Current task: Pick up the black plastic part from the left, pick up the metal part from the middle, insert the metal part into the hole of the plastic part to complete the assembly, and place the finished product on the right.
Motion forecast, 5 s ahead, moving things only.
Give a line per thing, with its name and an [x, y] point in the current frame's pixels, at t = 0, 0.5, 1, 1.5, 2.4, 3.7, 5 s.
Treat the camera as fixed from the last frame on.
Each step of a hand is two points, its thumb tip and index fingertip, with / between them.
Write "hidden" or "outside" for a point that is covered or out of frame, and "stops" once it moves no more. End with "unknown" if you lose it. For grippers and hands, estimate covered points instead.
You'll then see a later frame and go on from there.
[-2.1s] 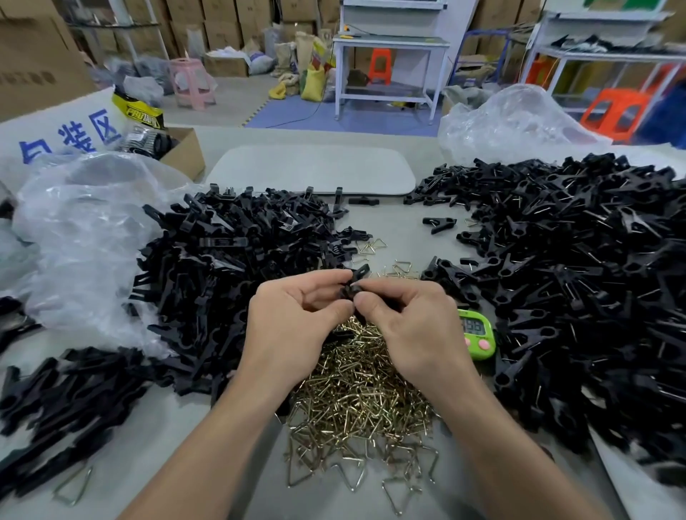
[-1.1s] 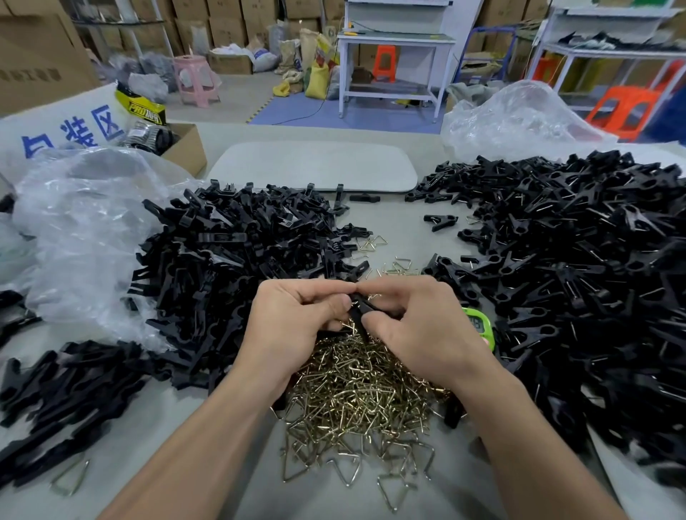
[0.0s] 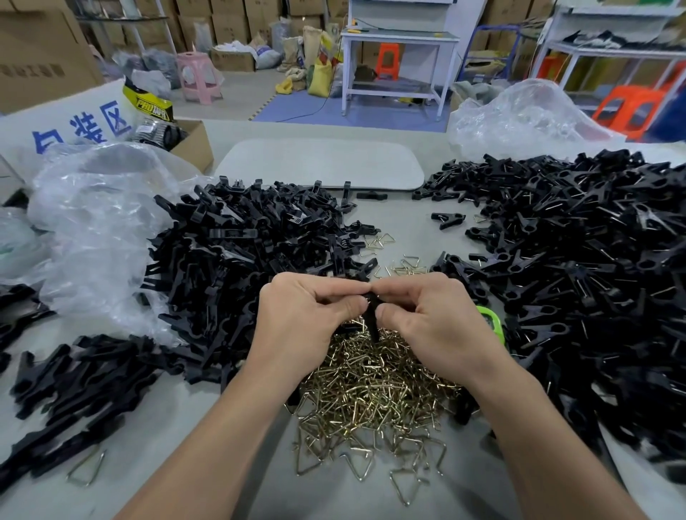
black plastic clip: [371, 312] [373, 303] [374, 292] [347, 273] [350, 278] [374, 278] [396, 271]
triangular metal wire spring: hidden hidden hidden hidden [397, 283] [383, 274] hidden
left hand: [369, 300]/[370, 277] [362, 291]/[362, 270] [355, 289]/[358, 259] [333, 278]/[330, 241] [337, 284]/[339, 253] [362, 293]/[364, 261] [335, 259]/[333, 235]
right hand: [373, 307]/[354, 279] [364, 305]/[347, 285] [365, 305]/[364, 285] [403, 289]/[396, 261] [394, 299]/[393, 288] [385, 265]/[349, 285] [409, 255]/[374, 279]

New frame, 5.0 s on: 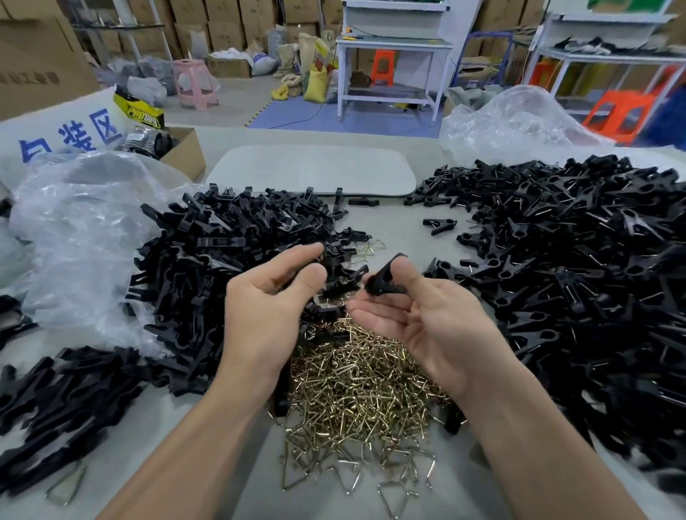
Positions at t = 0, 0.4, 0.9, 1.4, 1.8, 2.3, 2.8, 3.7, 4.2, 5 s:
black plastic clip: [385, 279] [537, 198] hidden hidden hidden hidden hidden hidden hidden hidden
black plastic clip: hidden hidden [317, 305] [313, 298] [335, 296] [344, 300] [350, 300] [362, 298] [338, 282] [343, 286]
black plastic clip half: hidden hidden [352, 315] [380, 287] [358, 303] hidden hidden hidden hidden hidden
left hand: [323, 268]/[320, 244] [306, 289]/[321, 269] [312, 320]/[326, 296] [330, 292]/[328, 279] [335, 284]/[328, 270] [341, 295]/[343, 289] [349, 301]/[348, 288] [347, 295]/[344, 277] [328, 288]/[330, 275] [331, 295]/[332, 279]
right hand: [396, 263]/[363, 287] [557, 194]/[482, 205] [342, 319]/[337, 304] [392, 267]/[378, 274] [365, 287]/[369, 278] [358, 290]/[347, 275] [358, 294]/[347, 278] [347, 310]/[347, 307] [373, 308]/[362, 289] [374, 306]/[384, 320]

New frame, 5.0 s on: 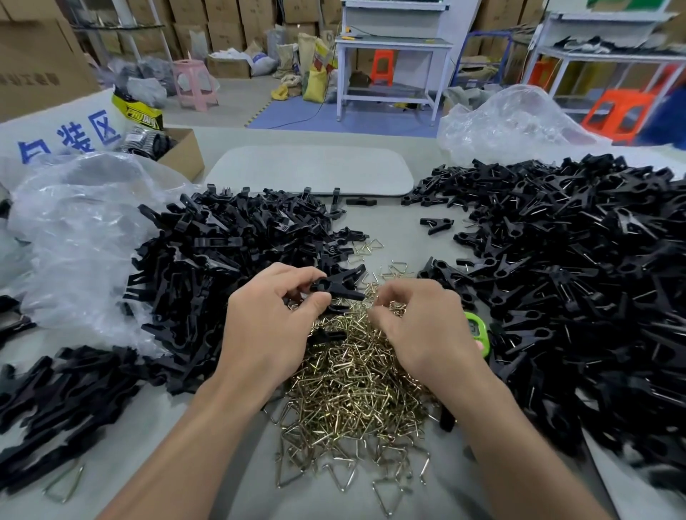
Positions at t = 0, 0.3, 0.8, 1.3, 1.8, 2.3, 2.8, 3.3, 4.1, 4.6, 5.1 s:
black plastic clip: [339, 285] [337, 284] [336, 284] [337, 283] [335, 284] [335, 285] [342, 282] [353, 283] [354, 283] [350, 280] [362, 290]
triangular metal wire spring: [375, 303] [371, 290] [374, 288] [371, 297] [373, 289] [389, 283] [388, 276] [380, 278] [376, 282] [371, 283] [377, 284]
left hand: [326, 294]/[328, 278] [325, 293]/[327, 276] [324, 293]/[325, 275] [325, 295]/[326, 278] [322, 293]/[323, 277] [322, 294]/[323, 277] [328, 295]/[329, 273] [339, 300]/[341, 270] [343, 298]/[343, 265] [340, 293]/[340, 261] [355, 305]/[356, 275]
right hand: [369, 305]/[379, 318] [374, 285]/[376, 284] [380, 284]/[376, 300] [367, 308]/[359, 300] [376, 288]/[369, 289] [404, 279]/[387, 292] [398, 273]/[392, 282] [385, 276]/[378, 287] [386, 280]/[376, 290] [374, 284]/[368, 296] [358, 290]/[330, 302]

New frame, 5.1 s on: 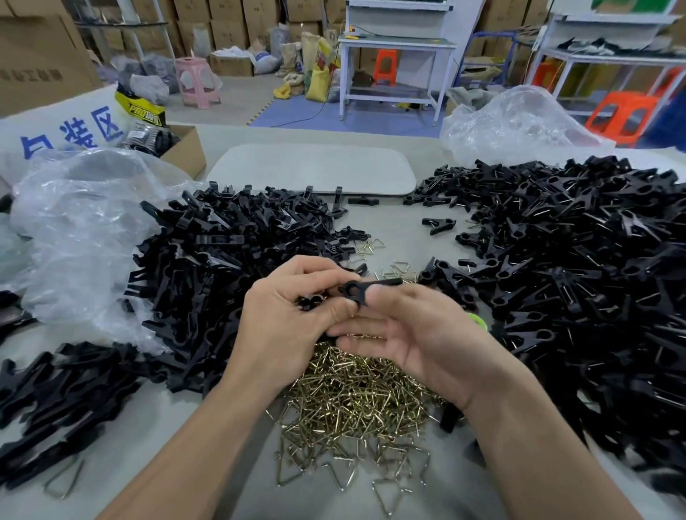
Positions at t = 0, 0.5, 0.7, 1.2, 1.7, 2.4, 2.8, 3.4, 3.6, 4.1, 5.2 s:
black plastic clip: [364, 289] [362, 282] [362, 281] [368, 291] [371, 298] [415, 257] [437, 237] stops
black plastic clip: hidden hidden hidden hidden hidden hidden [311, 308] [306, 304] [315, 299] [348, 304] [353, 301]
black plastic clip half: hidden hidden hidden hidden hidden hidden [353, 292] [368, 309] [367, 309] [370, 300] hidden
left hand: [356, 305]/[358, 275] [347, 283]/[350, 261] [346, 284]/[351, 261] [355, 305]/[356, 276] [353, 304]/[357, 272] [321, 307]/[327, 275] [320, 306]/[326, 290] [315, 310]/[323, 295] [325, 305]/[331, 287] [351, 309]/[360, 297] [352, 295]/[353, 272]
right hand: [361, 289]/[332, 301] [385, 263]/[320, 279] [369, 282]/[324, 280] [377, 284]/[339, 293] [379, 298]/[340, 304] [378, 285]/[357, 248] [358, 288]/[351, 287] [379, 303]/[362, 295] [378, 315]/[355, 298] [360, 304]/[364, 242] [351, 307]/[367, 305]

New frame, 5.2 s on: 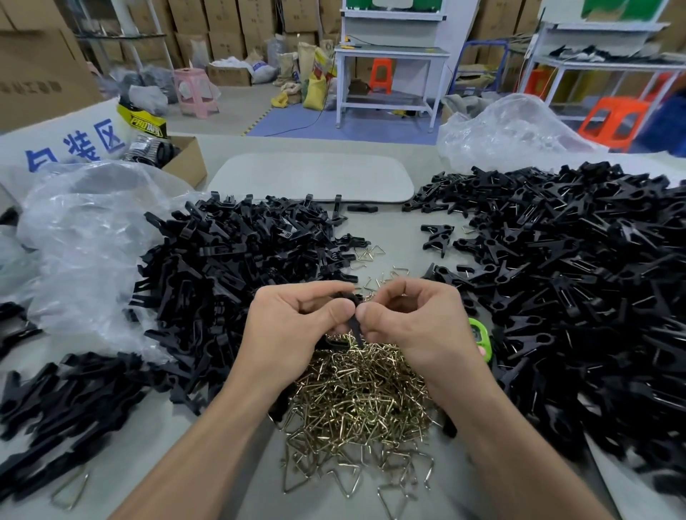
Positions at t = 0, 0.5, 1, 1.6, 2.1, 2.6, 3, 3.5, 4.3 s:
black plastic clip: [355, 308] [359, 306] [334, 285] [329, 288] [330, 285] [342, 291] [356, 298] [358, 300] [373, 298]
triangular metal wire spring: hidden hidden hidden [375, 300] [376, 303] [387, 287] [381, 296] [381, 296] [387, 300]
left hand: [354, 302]/[354, 279] [357, 296]/[352, 284] [323, 292]/[317, 269] [321, 297]/[316, 276] [325, 290]/[315, 259] [336, 306]/[332, 272] [346, 314]/[343, 277] [351, 315]/[350, 276] [362, 319]/[362, 282]
right hand: [354, 314]/[369, 312] [353, 322]/[360, 304] [362, 317]/[357, 311] [378, 300]/[371, 301] [376, 310]/[377, 318] [396, 295]/[393, 293] [382, 300]/[383, 302] [382, 300]/[387, 304] [384, 304]/[340, 294]

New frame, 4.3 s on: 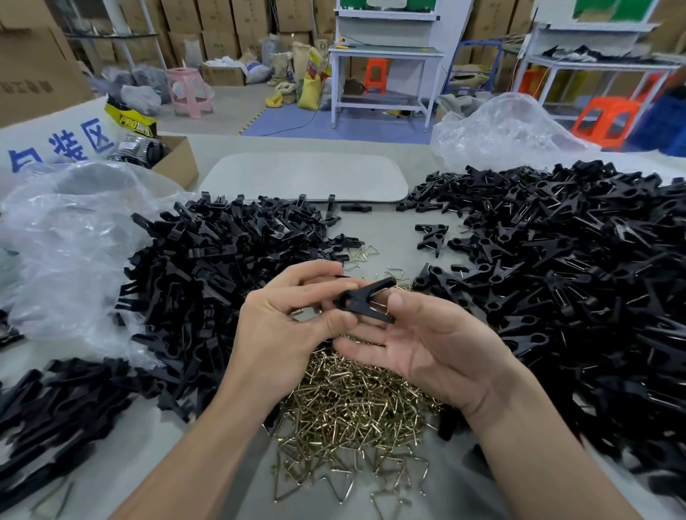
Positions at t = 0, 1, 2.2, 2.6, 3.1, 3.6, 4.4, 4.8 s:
black plastic clip: [364, 299] [385, 289] hidden hidden hidden hidden hidden hidden
black plastic clip: hidden hidden [328, 297] [340, 299] [343, 312] [347, 321] stops
left hand: [354, 321]/[353, 283] [296, 282]/[281, 236] [316, 298]/[324, 289] [330, 301]/[334, 288] [331, 314]/[335, 295] [341, 321]/[341, 301] [348, 317]/[341, 299] [346, 318]/[345, 298]
right hand: [375, 306]/[332, 296] [387, 300]/[368, 289] [364, 302]/[362, 298] [366, 301]/[346, 295] [366, 307]/[343, 314] [341, 328]/[332, 329] [340, 322]/[335, 322] [344, 323]/[339, 323]

